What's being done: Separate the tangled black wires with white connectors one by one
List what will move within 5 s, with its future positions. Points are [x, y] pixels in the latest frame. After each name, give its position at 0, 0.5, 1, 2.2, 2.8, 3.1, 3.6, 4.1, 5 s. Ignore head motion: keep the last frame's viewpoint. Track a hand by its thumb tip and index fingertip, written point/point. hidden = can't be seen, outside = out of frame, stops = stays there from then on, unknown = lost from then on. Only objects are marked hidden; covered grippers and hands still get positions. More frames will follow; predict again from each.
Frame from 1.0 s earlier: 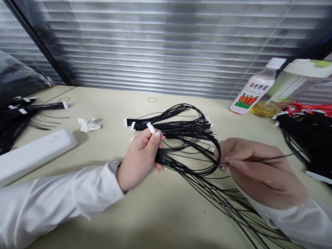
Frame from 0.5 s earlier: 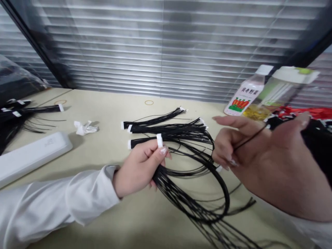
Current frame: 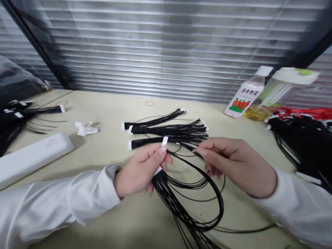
looped black wire harness with white connectors: [179, 197] [180, 202] [180, 203] [183, 207] [184, 203] [186, 203] [183, 200] [184, 202] [185, 193]
left hand: [167, 149]/[168, 163] [172, 154]/[169, 173] [173, 155]/[171, 173] [177, 165]/[172, 185] [178, 162]/[171, 177] [173, 158]/[168, 173] [170, 150]/[165, 165] [174, 152]/[168, 167] [173, 152]/[169, 165]
right hand: [198, 152]/[197, 158] [196, 158]/[197, 166] [197, 158]/[198, 164] [199, 165]/[196, 170] [192, 167]/[194, 160] [200, 179]/[226, 190] [183, 189]/[196, 203] [174, 184]/[184, 195] [269, 101]/[254, 89]

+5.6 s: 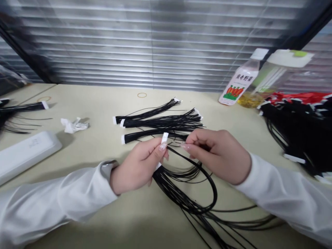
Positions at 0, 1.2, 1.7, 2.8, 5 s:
looped black wire harness with white connectors: [177, 185] [179, 189] [178, 185] [179, 192] [180, 181]
left hand: [166, 146]/[165, 159] [170, 152]/[166, 164] [167, 148]/[165, 160] [171, 153]/[167, 165] [162, 144]/[160, 156]
right hand: [185, 145]/[190, 153] [181, 145]/[184, 151] [183, 148]/[188, 147] [186, 151]/[188, 147] [171, 168]/[172, 175]

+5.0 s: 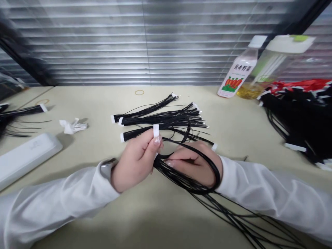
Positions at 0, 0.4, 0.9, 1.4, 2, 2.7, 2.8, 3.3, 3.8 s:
looped black wire harness with white connectors: [179, 174] [180, 176] [177, 170] [179, 171] [178, 179] [178, 179] [179, 181] [180, 185] [179, 179]
left hand: [159, 139]/[158, 151] [161, 140]/[159, 153] [159, 133]/[158, 145] [162, 137]/[161, 149] [165, 141]/[164, 156] [166, 143]/[165, 157] [168, 146]/[165, 160] [170, 152]/[165, 166] [164, 142]/[160, 155]
right hand: [170, 162]/[171, 169] [170, 165]/[171, 170] [183, 152]/[186, 158] [213, 103]/[205, 88] [180, 138]/[184, 146] [183, 141]/[179, 145] [182, 142]/[179, 146] [184, 144]/[179, 149] [173, 163]/[179, 139]

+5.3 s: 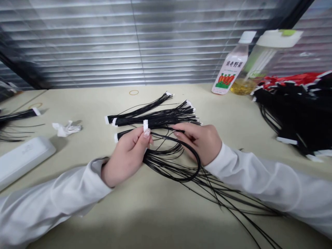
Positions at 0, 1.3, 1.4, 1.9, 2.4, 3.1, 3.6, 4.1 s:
looped black wire harness with white connectors: [169, 165] [170, 168] [170, 168] [170, 168] [170, 169] [169, 170] [169, 172] [170, 176]
left hand: [150, 132]/[151, 145] [155, 138]/[153, 150] [155, 138]/[153, 150] [156, 139]/[154, 151] [155, 140]/[154, 152] [156, 141]/[154, 153] [155, 142]/[153, 156] [157, 145]/[153, 160]
right hand: [178, 135]/[172, 129] [187, 130]/[176, 121] [185, 138]/[171, 130] [181, 129]/[174, 130] [175, 136]/[179, 144] [175, 147]/[193, 155] [177, 145]/[197, 154] [174, 147]/[192, 155]

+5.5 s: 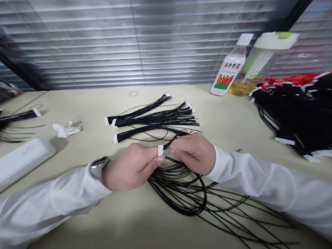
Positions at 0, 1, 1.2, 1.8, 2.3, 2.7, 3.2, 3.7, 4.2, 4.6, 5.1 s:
looped black wire harness with white connectors: [174, 187] [167, 171] [168, 172] [168, 170] [167, 167] [164, 159] [164, 158] [160, 162] [158, 161] [161, 162] [161, 166]
left hand: [161, 160]/[157, 168] [153, 136]/[151, 146] [153, 135]/[147, 145] [150, 136]/[147, 144] [150, 134]/[147, 142] [147, 127]/[144, 138] [142, 128]/[142, 139] [137, 131]/[138, 142] [139, 130]/[138, 142] [144, 133]/[143, 142] [147, 134]/[145, 146]
right hand: [173, 151]/[175, 158] [170, 162]/[184, 165] [170, 165]/[184, 169] [166, 164]/[165, 166] [171, 155]/[174, 157] [175, 145]/[177, 144] [175, 139]/[173, 136] [186, 132]/[176, 134] [185, 124]/[182, 125] [207, 105]/[196, 95] [174, 134]/[175, 138]

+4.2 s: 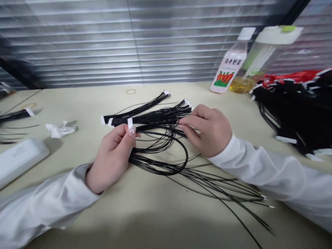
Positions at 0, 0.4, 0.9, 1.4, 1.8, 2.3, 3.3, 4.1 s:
looped black wire harness with white connectors: [156, 162] [159, 164] [159, 168] [162, 174] [161, 175] [163, 179] [161, 170] [161, 171]
left hand: [135, 130]/[135, 143] [141, 133]/[140, 143] [144, 134]/[143, 147] [148, 142]/[147, 152] [149, 142]/[150, 152] [152, 148]/[149, 158] [143, 133]/[143, 144] [147, 135]/[145, 146]
right hand: [184, 123]/[181, 124] [208, 103]/[196, 92] [173, 134]/[174, 138] [170, 139]/[173, 145] [173, 138]/[173, 143] [171, 143]/[170, 149] [171, 161]/[180, 161] [164, 166]/[167, 167]

